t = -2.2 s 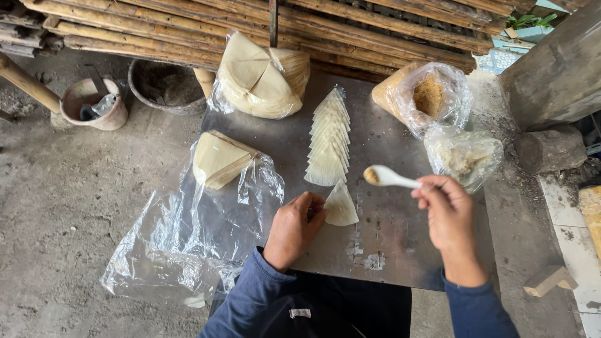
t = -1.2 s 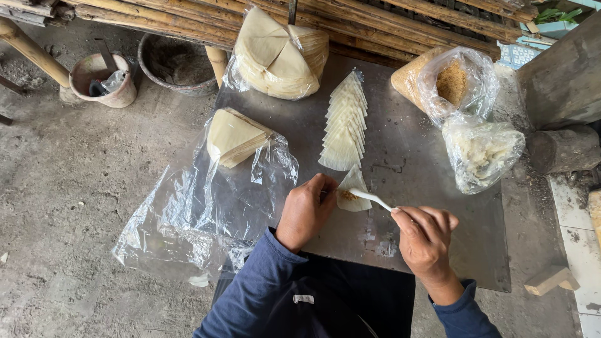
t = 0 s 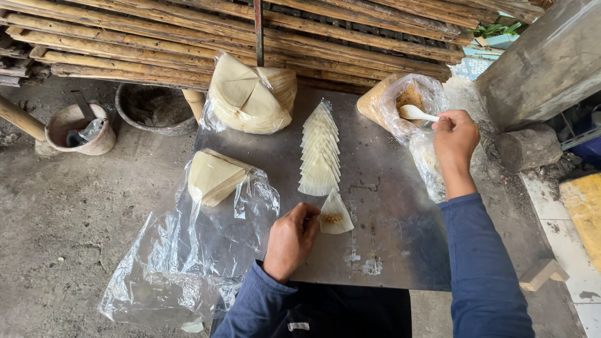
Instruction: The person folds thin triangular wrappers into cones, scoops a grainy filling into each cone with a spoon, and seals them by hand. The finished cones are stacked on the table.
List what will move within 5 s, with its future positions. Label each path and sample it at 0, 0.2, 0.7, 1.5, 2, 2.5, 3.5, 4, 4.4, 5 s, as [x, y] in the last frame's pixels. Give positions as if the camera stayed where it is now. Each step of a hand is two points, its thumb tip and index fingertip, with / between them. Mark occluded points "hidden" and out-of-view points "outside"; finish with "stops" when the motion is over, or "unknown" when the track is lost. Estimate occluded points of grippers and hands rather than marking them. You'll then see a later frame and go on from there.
white plastic spoon: [418, 115] [422, 112] [425, 112] [354, 207] [352, 214] [354, 214] [415, 117] stops
left hand: [316, 218]/[314, 212] [317, 218]/[315, 212] [318, 218]/[316, 211] [318, 216]/[315, 210] [317, 217]/[316, 211] [317, 216]/[315, 212] [321, 217]/[318, 211] [325, 223]/[325, 211] [326, 223]/[326, 211] [330, 217]/[324, 209]
right hand: [443, 118]/[441, 116] [446, 117]/[445, 114] [451, 119]/[449, 116] [386, 210]/[383, 206] [378, 225]/[373, 223] [381, 229]/[376, 225] [424, 139]/[427, 127] [358, 225]/[355, 214] [350, 222]/[349, 216] [346, 217]/[349, 206]

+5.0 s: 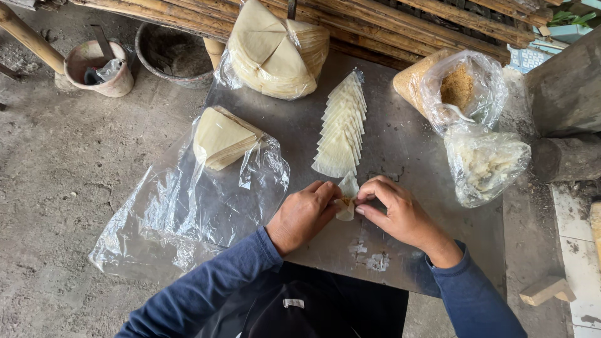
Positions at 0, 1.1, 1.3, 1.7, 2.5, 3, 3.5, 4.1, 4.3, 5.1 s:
thin triangular pastry wrapper: [347, 199] [352, 195] [350, 195] [350, 194] [349, 190] stops
left hand: [340, 206]/[335, 197] [341, 211]/[341, 198] [341, 213]/[343, 199] [339, 215]/[349, 198] [341, 213]/[343, 199] [342, 204]/[342, 192] [345, 191]/[346, 183] [345, 198]/[344, 190] [344, 196]/[342, 190] [344, 194]/[338, 189]
right hand: [358, 208]/[363, 198] [363, 214]/[368, 201] [361, 216]/[366, 201] [360, 211]/[359, 204] [354, 213]/[353, 202] [361, 203]/[355, 194] [360, 195]/[359, 189] [351, 202]/[352, 195] [354, 198]/[355, 193] [347, 203]/[351, 190]

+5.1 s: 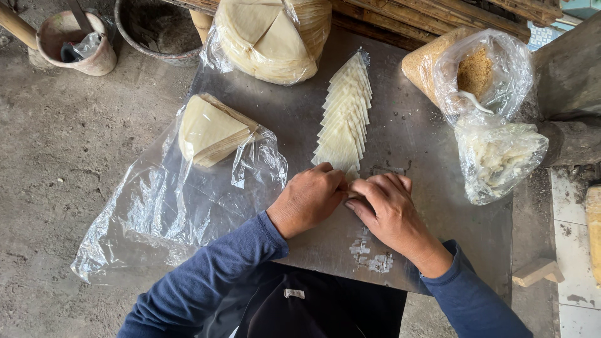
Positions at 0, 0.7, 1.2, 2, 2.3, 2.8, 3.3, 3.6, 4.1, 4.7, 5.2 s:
thin triangular pastry wrapper: [350, 185] [353, 185] [350, 182] [350, 179] [351, 177] [349, 190] [350, 187] [354, 179] [355, 185] [316, 290] hidden
left hand: [345, 193]/[339, 187] [345, 191]/[343, 183] [345, 186]/[341, 176] [344, 184]/[343, 172] [348, 183]/[344, 170] [341, 192]/[338, 185] [343, 192]/[348, 170] [346, 183]/[342, 169] [336, 163]/[332, 160] [327, 163]/[319, 153] [319, 162]/[313, 151]
right hand: [348, 204]/[353, 190] [350, 202]/[353, 189] [353, 195]/[355, 185] [356, 188]/[355, 181] [356, 183]/[354, 176] [355, 207]/[355, 196] [345, 200]/[355, 166] [351, 193]/[358, 165] [364, 191]/[364, 179] [324, 292]/[325, 288] [311, 287]/[307, 278]

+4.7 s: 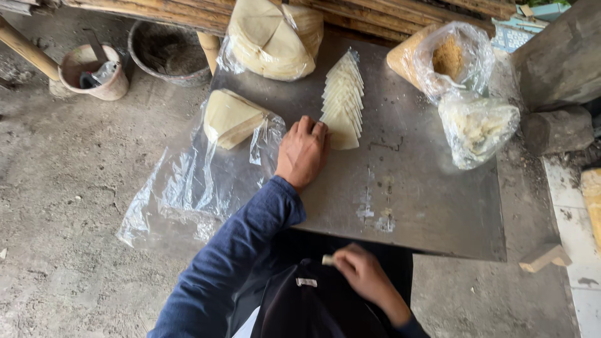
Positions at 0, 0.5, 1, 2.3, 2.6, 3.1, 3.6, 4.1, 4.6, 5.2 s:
white plastic spoon: [450, 83] [450, 83] [450, 83] [450, 83] [450, 83] [450, 83] [442, 83] [446, 81] [450, 75] [404, 122]
thin triangular pastry wrapper: [341, 134] [341, 134] [341, 134] [389, 103] [348, 157] [351, 159] stops
left hand: [329, 135]/[323, 128] [323, 136]/[317, 128] [320, 133]/[312, 129] [327, 133]/[328, 125] [336, 148]/[336, 143] [337, 165]/[327, 159] [339, 172]/[331, 164] [339, 174]/[332, 167] [339, 174]/[331, 159] [331, 172]/[323, 161]
right hand: [336, 261]/[337, 258] [324, 258]/[320, 252] [337, 162]/[338, 146] [401, 106]/[401, 102] [353, 182]/[350, 171] [350, 184]/[353, 168] [450, 93]/[448, 82] [458, 85]/[458, 81] [475, 80]/[471, 79] [436, 132]/[432, 126]

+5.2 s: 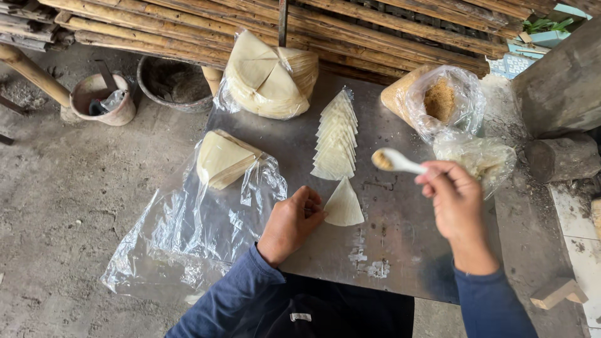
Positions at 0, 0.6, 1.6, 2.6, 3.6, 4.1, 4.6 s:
white plastic spoon: [398, 162] [356, 202] [362, 195] [436, 112] stops
thin triangular pastry wrapper: [343, 206] [342, 205] [341, 204] [342, 202] [342, 198] [340, 195] [340, 193]
left hand: [323, 214]/[315, 202] [319, 212]/[315, 205] [321, 211]/[317, 205] [329, 212]/[327, 202] [331, 216]/[333, 204] stops
right hand: [431, 173]/[426, 168] [385, 206]/[381, 200] [387, 210]/[388, 204] [359, 221]/[357, 215] [358, 213]/[356, 206] [350, 211]/[348, 198] [344, 213]/[344, 203]

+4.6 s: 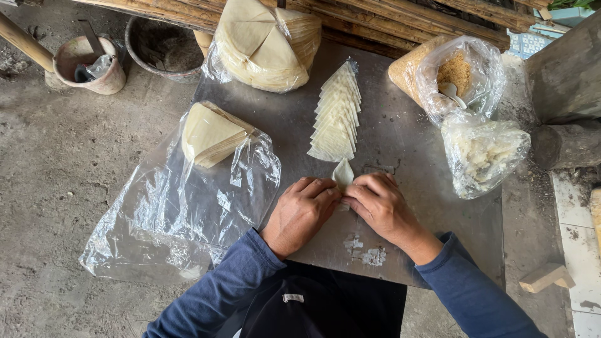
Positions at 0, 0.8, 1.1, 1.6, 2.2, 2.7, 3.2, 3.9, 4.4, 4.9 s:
left hand: [336, 205]/[337, 191] [329, 204]/[336, 191] [338, 199]/[335, 187] [340, 188]/[339, 179] [339, 183]/[335, 174] [338, 194]/[337, 186] [337, 190]/[336, 184] [340, 185]/[334, 176] stops
right hand: [345, 203]/[346, 193] [350, 204]/[347, 196] [348, 207]/[348, 196] [354, 188]/[352, 181] [348, 196]/[348, 189] [349, 195]/[349, 187] [344, 197]/[348, 189] [347, 193]/[349, 185] [347, 192]/[347, 183] [346, 188]/[348, 181]

